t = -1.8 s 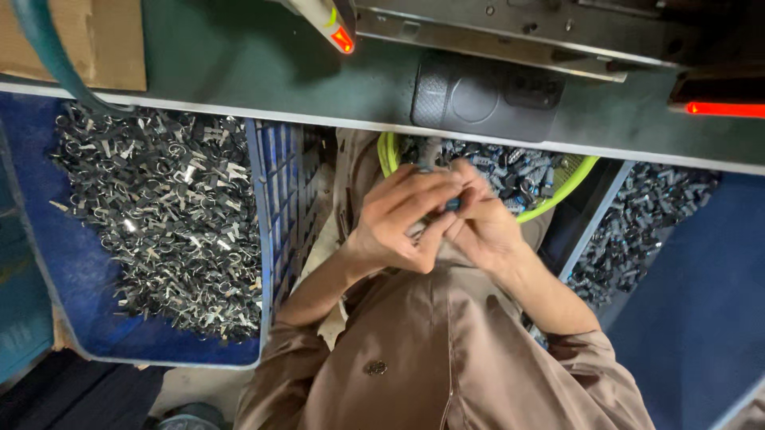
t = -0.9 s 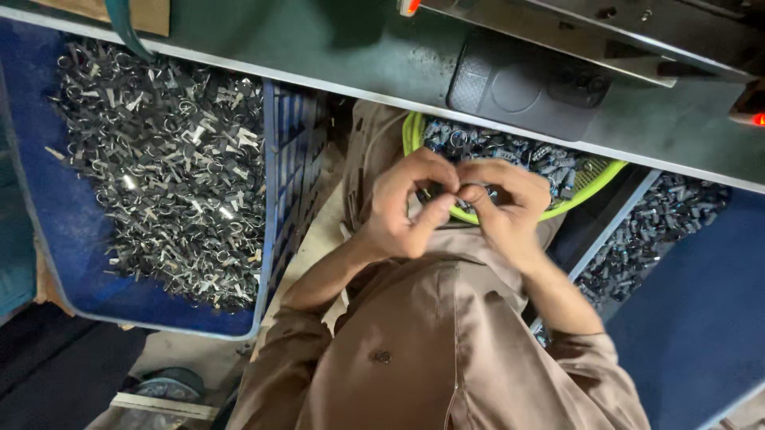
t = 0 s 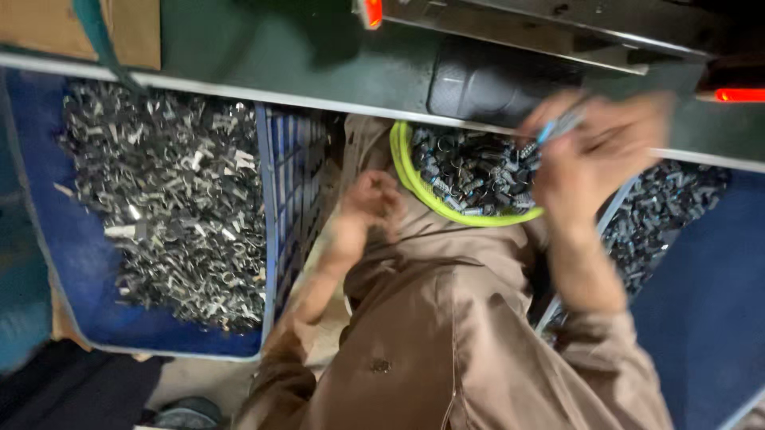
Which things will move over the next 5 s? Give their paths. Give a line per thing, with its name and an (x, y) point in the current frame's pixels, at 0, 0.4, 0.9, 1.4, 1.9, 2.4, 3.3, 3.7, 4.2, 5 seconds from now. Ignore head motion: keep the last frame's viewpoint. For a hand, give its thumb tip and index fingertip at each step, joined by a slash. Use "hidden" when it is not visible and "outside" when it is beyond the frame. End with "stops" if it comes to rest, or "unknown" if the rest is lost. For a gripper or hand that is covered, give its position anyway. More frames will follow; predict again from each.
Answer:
left hand: (383, 200)/(368, 170) (431, 182)/(382, 149) (386, 166)/(378, 139) (477, 209)/(481, 204) (480, 205)/(479, 197) (452, 262)/(460, 254) (467, 206)/(470, 184) (454, 194)/(472, 189) (450, 246)/(454, 227) (444, 205)/(460, 189)
right hand: (551, 117)/(577, 112) outside (465, 228)/(451, 195) (469, 199)/(469, 191) (461, 201)/(460, 189) (451, 222)/(441, 203) (494, 205)/(492, 201) (493, 195)/(504, 180) (475, 179)/(496, 170) (460, 197)/(477, 190)

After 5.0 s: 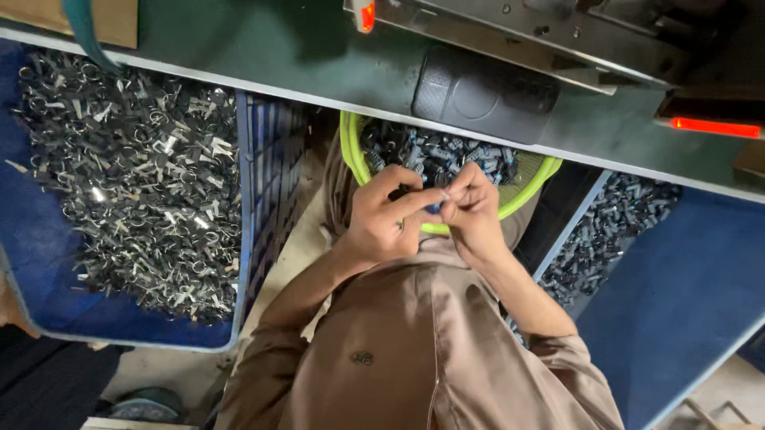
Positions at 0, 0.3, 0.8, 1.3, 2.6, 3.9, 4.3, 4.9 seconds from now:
small gray-blue lock cylinder: (438, 204) (512, 183) hidden hidden hidden hidden hidden hidden
left hand: (422, 205)/(438, 191) (408, 207)/(411, 174) (412, 204)/(412, 199) (431, 203)/(437, 190) (441, 194)/(442, 173) (393, 199)/(406, 210) (399, 196)/(404, 206) (428, 193)/(428, 180)
right hand: (437, 198)/(454, 192) (513, 183)/(530, 171) (591, 173)/(594, 179) (463, 195)/(479, 187) (569, 93)/(581, 81) (562, 91)/(601, 93) unknown

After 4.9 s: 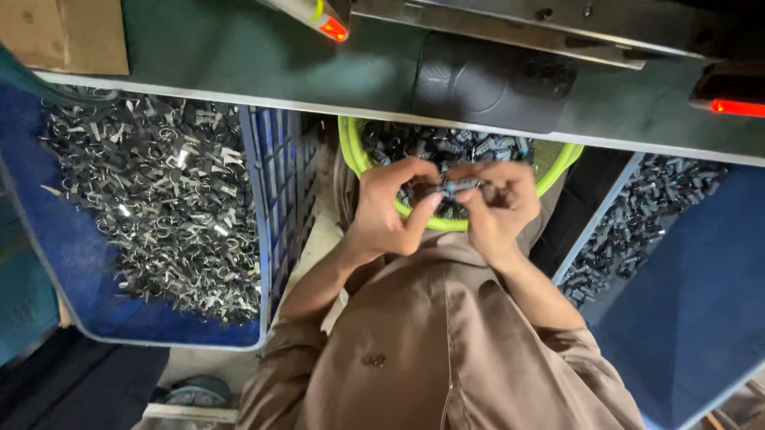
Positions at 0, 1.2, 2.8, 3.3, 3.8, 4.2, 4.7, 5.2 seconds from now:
small gray-blue lock cylinder: hidden hidden hidden hidden hidden (471, 182) (584, 27) hidden
left hand: (438, 193)/(436, 179) (465, 177)/(476, 157) (449, 204)/(452, 184) (452, 210)/(446, 204) (442, 195)/(437, 169) (451, 194)/(448, 185) (412, 182)/(419, 180) (398, 194)/(401, 204)
right hand: (463, 185)/(483, 172) (581, 64)/(581, 50) unknown

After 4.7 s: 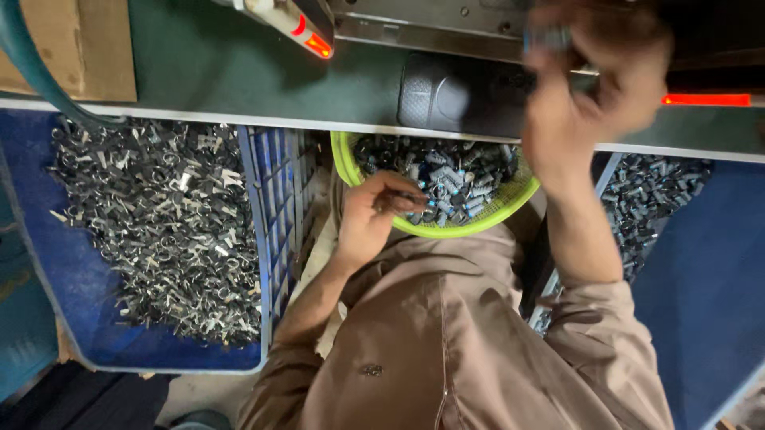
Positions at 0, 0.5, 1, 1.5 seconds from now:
left hand: (404, 193)/(411, 191) (391, 204)/(395, 215) (414, 210)/(408, 196) (423, 214)/(416, 202)

